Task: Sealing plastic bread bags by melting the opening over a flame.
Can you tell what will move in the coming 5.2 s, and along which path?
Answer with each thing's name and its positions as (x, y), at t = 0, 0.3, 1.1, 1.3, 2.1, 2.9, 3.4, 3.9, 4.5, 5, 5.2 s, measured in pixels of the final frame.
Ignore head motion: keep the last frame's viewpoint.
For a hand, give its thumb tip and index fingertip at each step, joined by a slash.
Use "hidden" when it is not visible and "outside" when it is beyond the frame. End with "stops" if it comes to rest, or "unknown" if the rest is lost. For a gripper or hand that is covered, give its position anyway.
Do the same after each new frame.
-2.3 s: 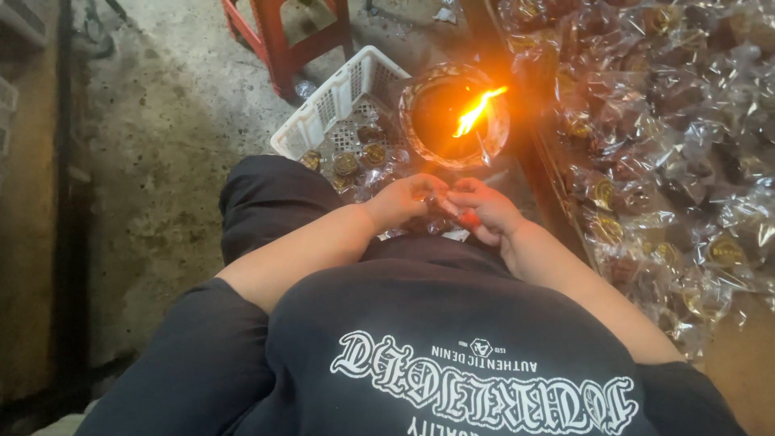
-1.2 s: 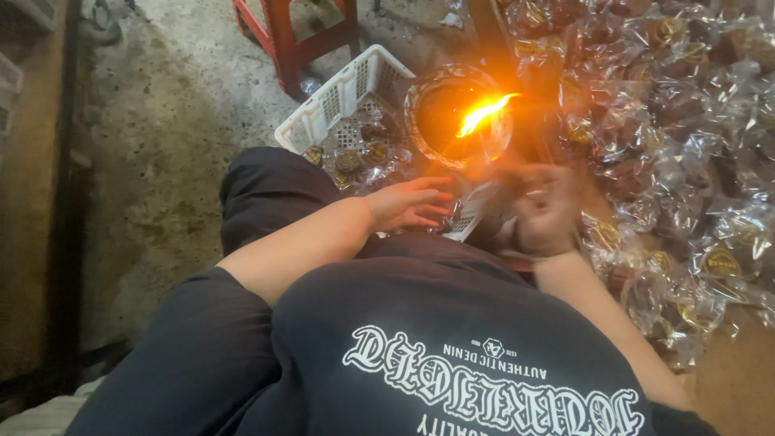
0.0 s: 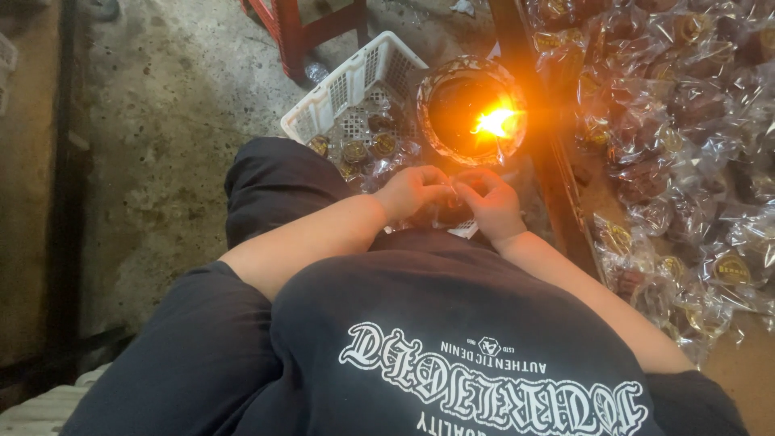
bread in clear bag with gold label: (650, 214) (650, 214) (650, 214) (650, 214) (643, 185) (441, 198) (437, 204) (438, 206) (462, 177) (456, 184) (447, 195)
left hand: (455, 196)/(451, 193) (447, 176)/(442, 164) (434, 201)/(449, 178) (443, 191)/(450, 182) (426, 189)/(420, 175) (449, 178)/(451, 161) (443, 173)/(441, 176) (447, 172)/(444, 172) (437, 161)/(435, 141) (454, 189)/(443, 169) (441, 187)/(449, 159)
right hand: (454, 182)/(454, 181) (459, 191)/(454, 186) (462, 166)/(466, 174) (450, 187)/(459, 188) (614, 183)/(660, 176) (452, 190)/(460, 162) (450, 180)/(450, 175) (453, 173)/(449, 175) (474, 157)/(476, 159) (466, 157)/(470, 167) (459, 167)/(463, 167)

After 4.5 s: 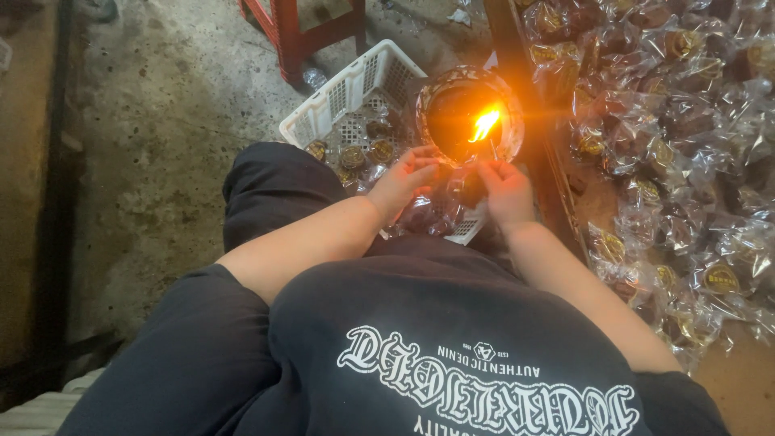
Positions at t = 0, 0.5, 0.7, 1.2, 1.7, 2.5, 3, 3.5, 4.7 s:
bread in clear bag with gold label: (460, 185) (454, 192) (446, 203) (438, 214) (435, 213) hidden hidden hidden hidden
bread in clear bag with gold label: (719, 280) (719, 280) (719, 280) (719, 280) (724, 274) (645, 193) (682, 184) (485, 190) (450, 200)
left hand: (435, 169)/(433, 149) (452, 197)/(441, 177) (438, 194)/(447, 167) (423, 212)/(444, 198) (419, 198)/(412, 181) (416, 197)/(402, 179) (426, 199)/(417, 183) (452, 201)/(460, 181) (449, 180)/(453, 170)
right hand: (472, 165)/(474, 167) (464, 165)/(467, 175) (457, 175)/(460, 175) (500, 181)/(496, 181) (732, 274)/outside (631, 196)/(648, 200) (668, 187)/(681, 186) (485, 191)/(491, 163) (459, 188)/(462, 186)

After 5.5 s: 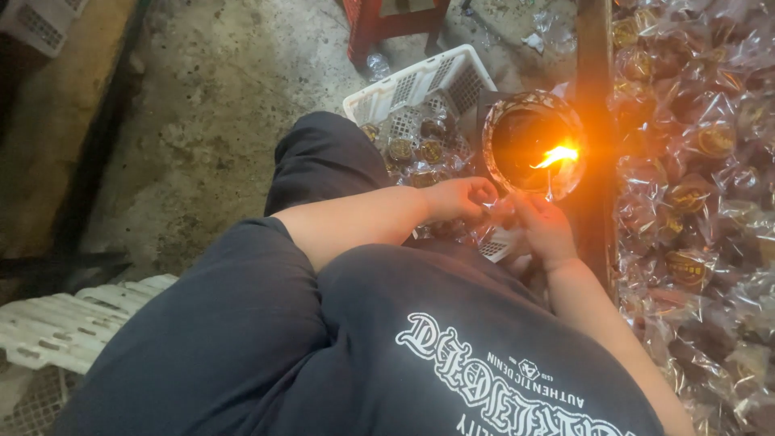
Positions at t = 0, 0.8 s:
bread in clear bag with gold label: (494, 216) (452, 220)
left hand: (483, 217)/(494, 197) (456, 204)/(451, 188)
right hand: (505, 197)/(504, 204) (670, 262)/(719, 243)

